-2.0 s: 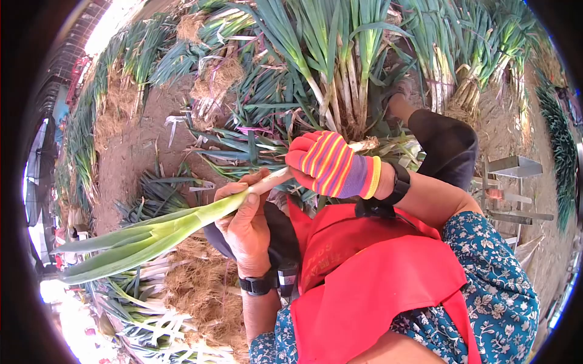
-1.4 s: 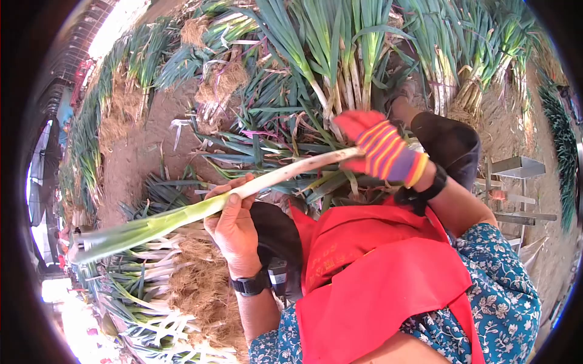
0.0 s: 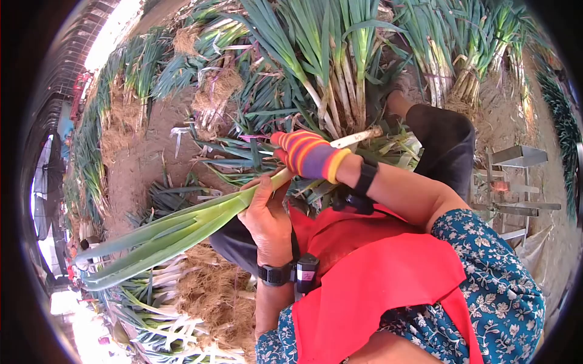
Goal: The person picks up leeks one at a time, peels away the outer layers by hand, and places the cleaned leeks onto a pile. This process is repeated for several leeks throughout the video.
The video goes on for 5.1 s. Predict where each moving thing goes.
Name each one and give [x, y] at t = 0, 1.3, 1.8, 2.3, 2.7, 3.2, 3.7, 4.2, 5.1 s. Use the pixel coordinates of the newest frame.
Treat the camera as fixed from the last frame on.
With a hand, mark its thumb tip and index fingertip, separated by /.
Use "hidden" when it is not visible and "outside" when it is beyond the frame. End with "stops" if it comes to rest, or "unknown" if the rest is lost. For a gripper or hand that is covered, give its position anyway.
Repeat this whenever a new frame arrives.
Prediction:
long leek with white stalk: [248, 195] [209, 203] [207, 200] [217, 189] [220, 179] [230, 184] [227, 185] [198, 194] [228, 161]
left hand: [263, 179]/[265, 176] [201, 198]/[207, 193] [214, 194]/[220, 188] [202, 194]/[208, 183] [199, 189]/[209, 173] [233, 181]/[229, 172] [218, 172]/[213, 168] [176, 192]/[177, 195] [243, 172]/[243, 164]
right hand: [278, 151]/[280, 141] [349, 144]/[340, 112] [328, 184]/[319, 163] [310, 187]/[298, 167] [284, 204]/[272, 190] [258, 200]/[239, 174] [254, 200]/[237, 184] [373, 127]/[367, 104] [299, 183]/[294, 165]

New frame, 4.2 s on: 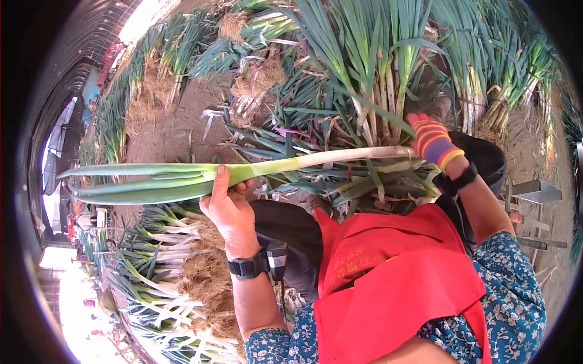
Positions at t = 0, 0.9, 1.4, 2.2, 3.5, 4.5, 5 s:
long leek with white stalk: [244, 172] [282, 144] [284, 140] [295, 138] [260, 167] [233, 179] [228, 188]
left hand: [221, 165]/[221, 169] [297, 157]/[299, 150] [291, 147]/[300, 142] [314, 150]/[315, 152] [289, 165]/[291, 157] [228, 183]/[231, 171] [233, 182]/[233, 178]
right hand: [414, 140]/[412, 118] [346, 179]/[343, 162] [349, 178]/[348, 163] [353, 176]/[351, 160] [369, 174]/[363, 166] [373, 183]/[370, 185] [400, 183]/[400, 176]

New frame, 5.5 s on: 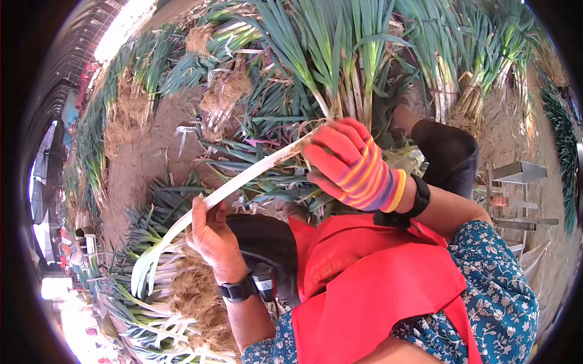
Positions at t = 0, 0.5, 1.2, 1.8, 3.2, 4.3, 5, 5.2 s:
long leek with white stalk: [202, 206] [197, 227] [210, 223] [222, 214] [238, 226] [208, 203] [251, 139] [280, 135]
left hand: [195, 201]/[201, 199] [197, 209]/[209, 216] [224, 205]/[230, 207] [219, 203]/[229, 203] [256, 209]/[255, 207] [220, 188]/[220, 189] [308, 164]/[317, 156] [315, 167]/[320, 161]
right hand: [323, 176]/[311, 151] [310, 182]/[299, 169] [320, 175]/[326, 171] [337, 181]/[331, 161] [329, 154]/[329, 147] [372, 159]/[371, 149] [334, 189]/[331, 188] [328, 190]/[329, 189]

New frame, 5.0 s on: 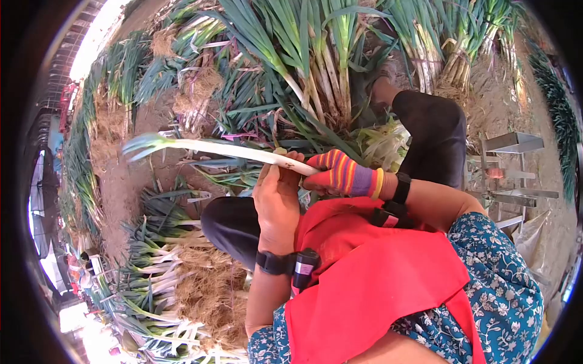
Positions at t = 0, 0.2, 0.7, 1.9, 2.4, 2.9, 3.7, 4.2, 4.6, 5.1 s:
long leek with white stalk: [210, 147] [246, 132] [241, 133] [105, 295] hidden hidden hidden hidden hidden hidden
leek with blue-green leaves: [283, 72] [283, 72] [283, 72] [283, 72] [276, 61] [255, 63] [204, 151] [188, 170] [192, 161] [198, 168]
left hand: [274, 164]/[284, 153] [287, 161]/[293, 153] [297, 176]/[292, 155] [133, 299]/[131, 299] [177, 171]/[176, 167] [256, 92]/[253, 89] [194, 133]/[204, 123] [168, 159]/[183, 150] [154, 162]/[178, 142] [151, 168]/[176, 148]
right hand: [306, 187]/[304, 185] [304, 184]/[306, 182] [302, 180]/[304, 179] [309, 176]/[310, 170] [295, 99]/[297, 81] [285, 104]/[289, 90] [216, 159]/[207, 139] [298, 141]/[296, 125] [254, 167]/[247, 149] [249, 169]/[245, 163]

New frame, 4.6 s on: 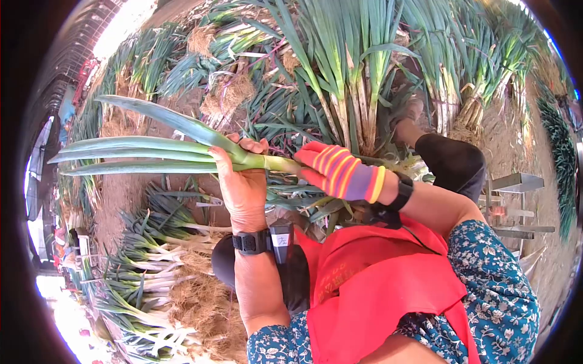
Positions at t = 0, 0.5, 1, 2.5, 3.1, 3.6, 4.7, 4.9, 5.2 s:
leek with blue-green leaves: [246, 160] [246, 171] [250, 179] [230, 180] [230, 180] [236, 187] [250, 222] [260, 221] [233, 205]
left hand: [207, 151]/[234, 138] [203, 156]/[232, 143] [200, 164]/[247, 155] [189, 164]/[225, 156] [188, 165]/[223, 161] [208, 162]/[226, 159] [275, 197]/[279, 184] [280, 198]/[283, 186] [244, 192]/[247, 183]
right hand: [305, 178]/[300, 161] [299, 180]/[297, 173] [305, 196]/[298, 185] [340, 165]/[337, 160] [323, 185]/[325, 182] [346, 222]/[344, 209] [317, 200]/[313, 185] [321, 209]/[323, 197] [357, 239]/[355, 230]

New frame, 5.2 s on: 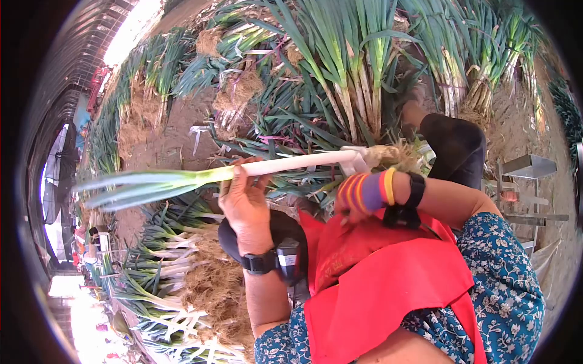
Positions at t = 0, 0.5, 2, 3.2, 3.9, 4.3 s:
leek with blue-green leaves: [220, 174] [204, 190] [183, 229] [137, 244] [124, 300] hidden
left hand: [238, 168]/[241, 161] [205, 181]/[211, 178] [186, 227]/[184, 215] [196, 222]/[193, 218] [141, 303]/[136, 299] [297, 114]/[298, 112]
right hand: [350, 217]/[350, 208] [350, 156]/[341, 131] [373, 127]/[368, 116] [299, 210]/[291, 207] [352, 135]/[353, 126] [345, 110]/[356, 108]

